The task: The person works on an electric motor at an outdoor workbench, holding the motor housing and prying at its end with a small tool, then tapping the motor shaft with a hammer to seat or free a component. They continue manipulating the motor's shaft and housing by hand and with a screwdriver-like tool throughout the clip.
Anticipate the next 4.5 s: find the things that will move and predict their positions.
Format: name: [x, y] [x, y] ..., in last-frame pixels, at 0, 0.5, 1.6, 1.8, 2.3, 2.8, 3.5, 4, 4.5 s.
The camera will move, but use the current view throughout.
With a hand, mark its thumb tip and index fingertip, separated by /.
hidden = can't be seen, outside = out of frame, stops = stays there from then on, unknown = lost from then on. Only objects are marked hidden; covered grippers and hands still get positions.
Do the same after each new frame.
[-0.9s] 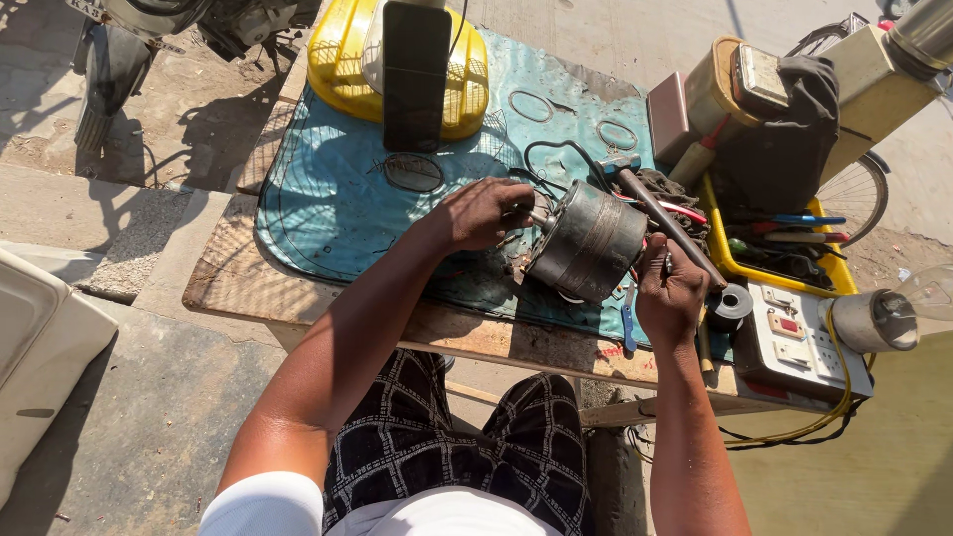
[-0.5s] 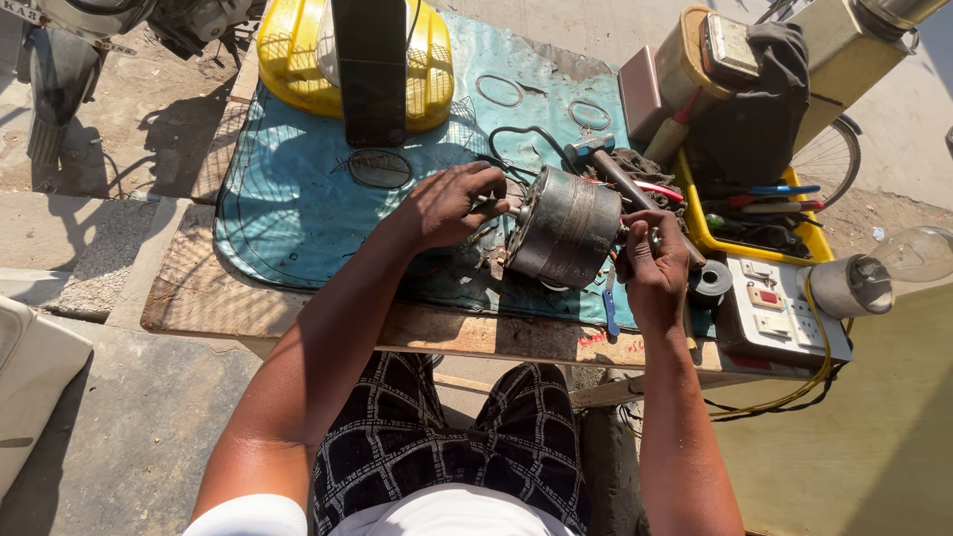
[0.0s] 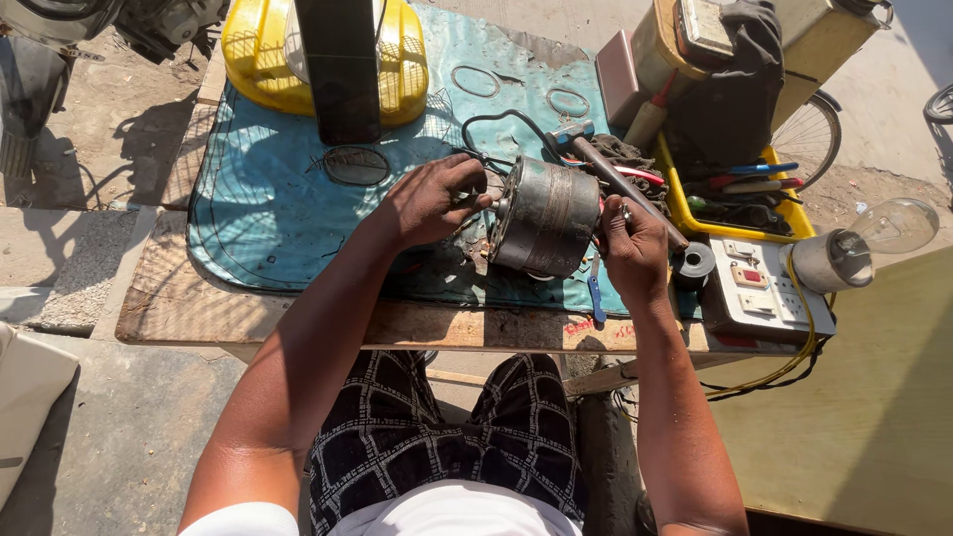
left hand: [500, 193]/[476, 190] [500, 199]/[480, 197] [498, 181]/[478, 183] [498, 180]/[477, 186] [494, 191]/[496, 182] [495, 175]/[489, 175] [508, 172]/[480, 179] [501, 185]/[486, 185] [506, 175]/[483, 178]

